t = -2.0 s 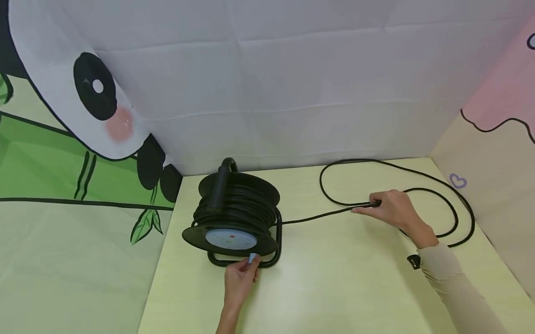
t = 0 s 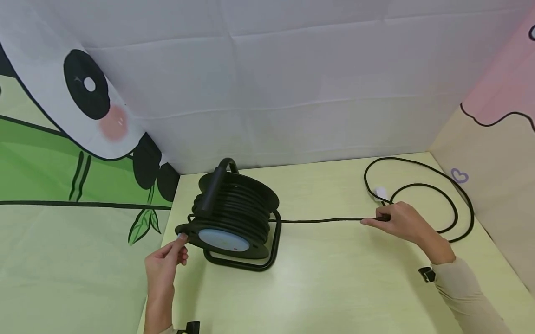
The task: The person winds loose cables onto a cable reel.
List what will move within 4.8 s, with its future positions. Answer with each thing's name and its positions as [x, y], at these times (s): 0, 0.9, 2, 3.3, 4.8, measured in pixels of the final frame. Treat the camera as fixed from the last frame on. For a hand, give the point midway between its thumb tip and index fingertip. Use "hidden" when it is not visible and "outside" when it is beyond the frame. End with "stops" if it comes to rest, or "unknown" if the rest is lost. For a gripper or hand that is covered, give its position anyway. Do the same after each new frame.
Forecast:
black cable with white plug: [391, 206] [395, 217] [399, 218] [404, 207] [410, 229]
left hand: [181, 238] [214, 235] [269, 252] [239, 257] [193, 236]
right hand: [367, 224] [347, 237] [332, 242] [374, 213] [361, 235]

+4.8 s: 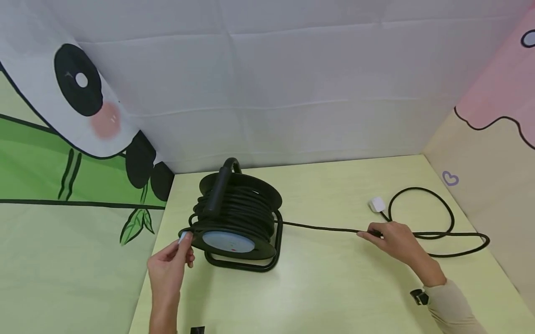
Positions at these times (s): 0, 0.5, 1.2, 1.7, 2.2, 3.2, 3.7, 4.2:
black cable with white plug: [406, 233] [405, 235] [402, 243] [401, 241] [396, 241] [391, 238] [390, 245] [388, 237]
left hand: [186, 237] [200, 235] [236, 243] [259, 248] [269, 256] [256, 263] [237, 262] [209, 252]
right hand: [357, 238] [352, 241] [341, 246] [324, 255] [315, 255] [349, 256] [361, 251] [362, 241]

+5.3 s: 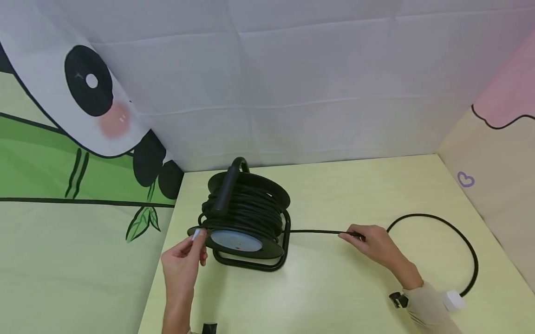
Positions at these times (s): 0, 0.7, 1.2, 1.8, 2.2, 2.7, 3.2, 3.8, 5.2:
black cable with white plug: [389, 229] [378, 228] [374, 237] [383, 240] [360, 234] [355, 235] [340, 235] [327, 237] [315, 246]
left hand: [199, 233] [229, 243] [244, 252] [265, 267] [258, 270] [240, 267] [218, 263] [193, 248] [200, 239]
right hand: [337, 240] [314, 245] [306, 251] [324, 250] [335, 240] [338, 241] [342, 244] [331, 247] [311, 255]

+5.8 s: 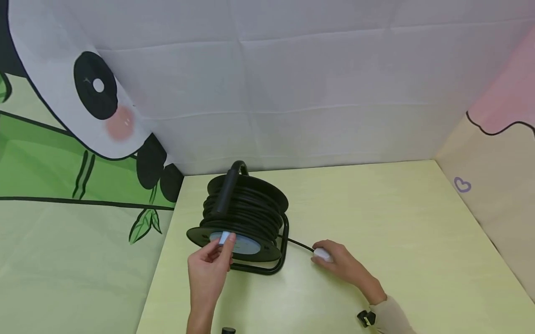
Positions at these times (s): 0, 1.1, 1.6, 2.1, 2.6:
black cable with white plug: [308, 248] [293, 251] [289, 249] [286, 239] hidden
left hand: [227, 238] [256, 251] [264, 256] [268, 259] unknown
right hand: [305, 253] [291, 252] [292, 251] [302, 254] unknown

